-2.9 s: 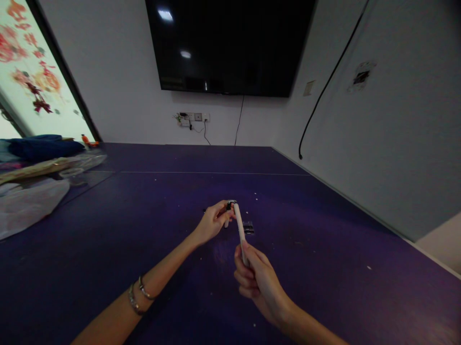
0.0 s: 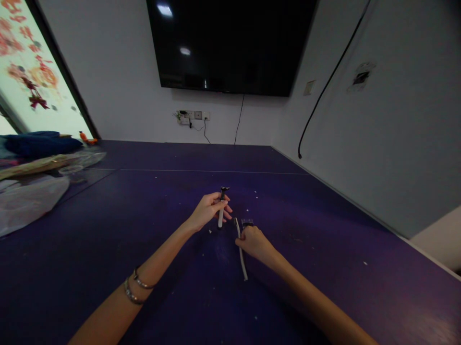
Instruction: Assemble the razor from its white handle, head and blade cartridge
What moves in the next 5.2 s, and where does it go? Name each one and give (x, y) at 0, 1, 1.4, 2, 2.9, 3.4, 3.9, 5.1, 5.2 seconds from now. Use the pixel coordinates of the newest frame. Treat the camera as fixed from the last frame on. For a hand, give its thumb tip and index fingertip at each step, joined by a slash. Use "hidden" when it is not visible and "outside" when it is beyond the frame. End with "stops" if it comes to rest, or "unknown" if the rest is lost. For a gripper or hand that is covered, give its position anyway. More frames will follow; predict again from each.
black and white razor handle: (222, 210) (223, 211) (223, 212) (222, 209) (227, 209) (237, 217) stops
black blade cartridge: hidden hidden hidden (250, 214) (238, 197) (235, 201) stops
left hand: (229, 202)/(230, 201) (229, 205)/(230, 204) (230, 207)/(230, 205) (228, 203)/(229, 201) (229, 206)/(230, 206) (241, 219)/(240, 217) stops
right hand: (240, 239)/(244, 247) (251, 224)/(248, 224) (249, 226)/(246, 226) (251, 215)/(247, 215) (243, 200)/(238, 196) (242, 202)/(236, 201) (242, 202)/(236, 202) (245, 204)/(237, 205) (244, 204)/(237, 205)

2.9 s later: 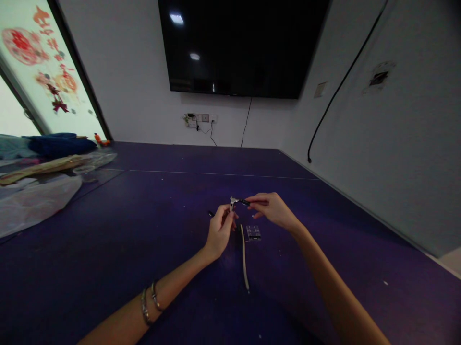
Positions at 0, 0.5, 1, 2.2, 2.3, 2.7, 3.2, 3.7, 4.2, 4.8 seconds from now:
black and white razor handle: (232, 215) (245, 224) (244, 223) (246, 225) (246, 225) (245, 224) (236, 221) (235, 222) (232, 244) (231, 246)
black blade cartridge: (244, 202) (241, 206) (241, 206) (241, 208) (241, 208) (239, 204) (226, 201) (230, 200) (228, 224) (228, 225)
left hand: (234, 212)/(236, 212) (247, 227)/(246, 224) (245, 225)/(243, 223) (245, 226)/(243, 225) (245, 226)/(243, 225) (246, 221)/(242, 220) (239, 213)/(228, 210) (235, 207)/(229, 212) (209, 189)/(209, 201) (212, 200)/(210, 204)
right hand: (250, 206)/(244, 202) (248, 208)/(242, 208) (248, 209)/(242, 208) (251, 211)/(243, 211) (251, 211)/(243, 211) (253, 208)/(244, 202) (234, 229)/(238, 234) (232, 232)/(236, 241) (233, 250)/(239, 260) (234, 250)/(240, 260)

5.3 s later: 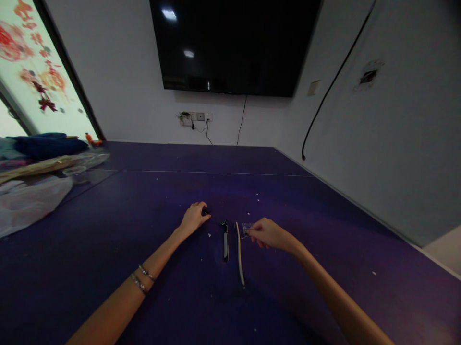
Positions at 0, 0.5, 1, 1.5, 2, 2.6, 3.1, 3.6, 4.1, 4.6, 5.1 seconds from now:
black blade cartridge: (206, 211) (208, 210) (244, 215) (243, 218) (245, 217) (245, 218) (246, 220) (251, 223) stops
left hand: (209, 215)/(208, 209) (210, 213)/(212, 207) (241, 229)/(246, 212) (241, 227)/(246, 211) (240, 222)/(244, 214) (240, 222)/(242, 219) (240, 226)/(242, 217) (249, 240)/(250, 221) (247, 236)/(250, 221) stops
right hand: (248, 232)/(255, 243) (254, 227)/(256, 235) (249, 218)/(245, 213) (245, 224)/(243, 219) (251, 217)/(250, 214) (250, 220)/(247, 218) (254, 222)/(248, 221) (258, 225)/(253, 224) (256, 228)/(251, 227) stops

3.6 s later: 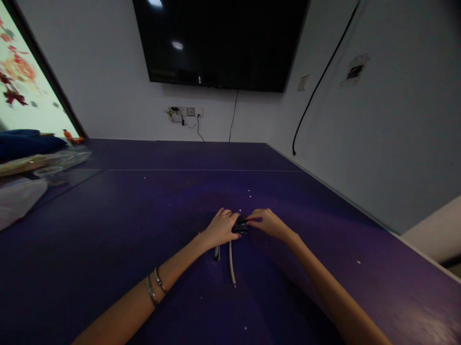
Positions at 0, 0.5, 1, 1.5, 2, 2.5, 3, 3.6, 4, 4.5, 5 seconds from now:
black and white razor handle: (217, 251) (217, 251) (217, 251) (217, 251) (217, 251) (217, 251) (215, 244) (217, 238) (229, 238) (300, 225) (309, 234)
black blade cartridge: hidden hidden hidden hidden hidden hidden (214, 222) (218, 215) (229, 204) (287, 206) (292, 214)
left hand: (240, 237)/(242, 217) (238, 233)/(242, 218) (239, 233)/(242, 217) (239, 233)/(242, 217) (239, 234)/(242, 217) (225, 222)/(223, 222) (223, 243)/(212, 250) (221, 240)/(215, 244) (235, 237)/(227, 236) (234, 252)/(226, 256) (231, 249)/(226, 254)
right hand: (249, 222)/(244, 221) (248, 225)/(243, 224) (246, 226)/(242, 225) (246, 227)/(242, 225) (247, 227)/(243, 226) (251, 219)/(248, 221) (246, 221)/(245, 225) (234, 219)/(235, 220) (229, 221)/(231, 219) (292, 216)/(291, 220) (302, 224)/(300, 225)

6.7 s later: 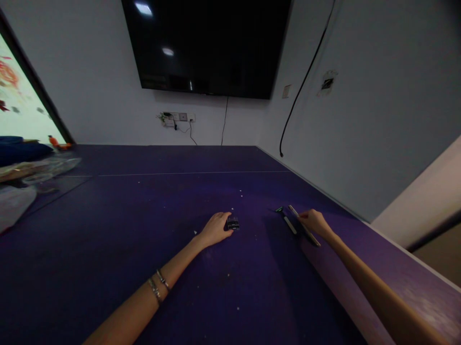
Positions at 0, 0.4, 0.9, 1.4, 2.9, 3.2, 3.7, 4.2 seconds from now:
long white toothbrush-like handle: (304, 225) (302, 225) (294, 229) stops
clear blade cartridge case: (233, 223) (233, 223) (250, 228) (267, 234) (306, 222) stops
left hand: (232, 230)/(232, 215) (231, 229)/(232, 215) (250, 237)/(251, 216) (261, 247)/(260, 221) (231, 231)/(234, 218) (205, 221)/(207, 212) (191, 225)/(193, 216) (191, 225)/(193, 219)
right hand: (300, 219)/(299, 223) (298, 218)/(296, 222) (273, 235)/(264, 214) (274, 243)/(262, 225) (307, 213)/(297, 206) (270, 211)/(264, 208) (244, 230)/(240, 222) (245, 230)/(240, 222)

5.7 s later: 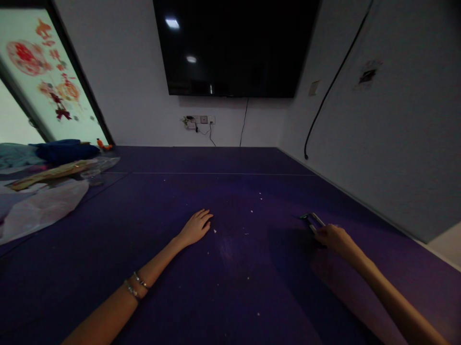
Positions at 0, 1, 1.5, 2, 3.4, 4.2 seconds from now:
black and white razor handle: (313, 228) (258, 217) (232, 229) (225, 232) (230, 231) (230, 230)
long white toothbrush-like handle: (322, 224) (322, 224) (322, 224) (322, 224) (311, 235) (242, 236)
black blade cartridge: (305, 218) (244, 202) (230, 212) (225, 217) stops
left hand: (210, 223)/(213, 216) (257, 212)/(257, 220) (236, 221)/(231, 230) (227, 225)/(223, 232) (232, 227)/(228, 231) (232, 223)/(227, 231)
right hand: (316, 235)/(319, 241) (261, 224)/(258, 223) (269, 229)/(267, 227) (285, 237)/(281, 238) (306, 234)/(312, 244) (241, 233)/(245, 238)

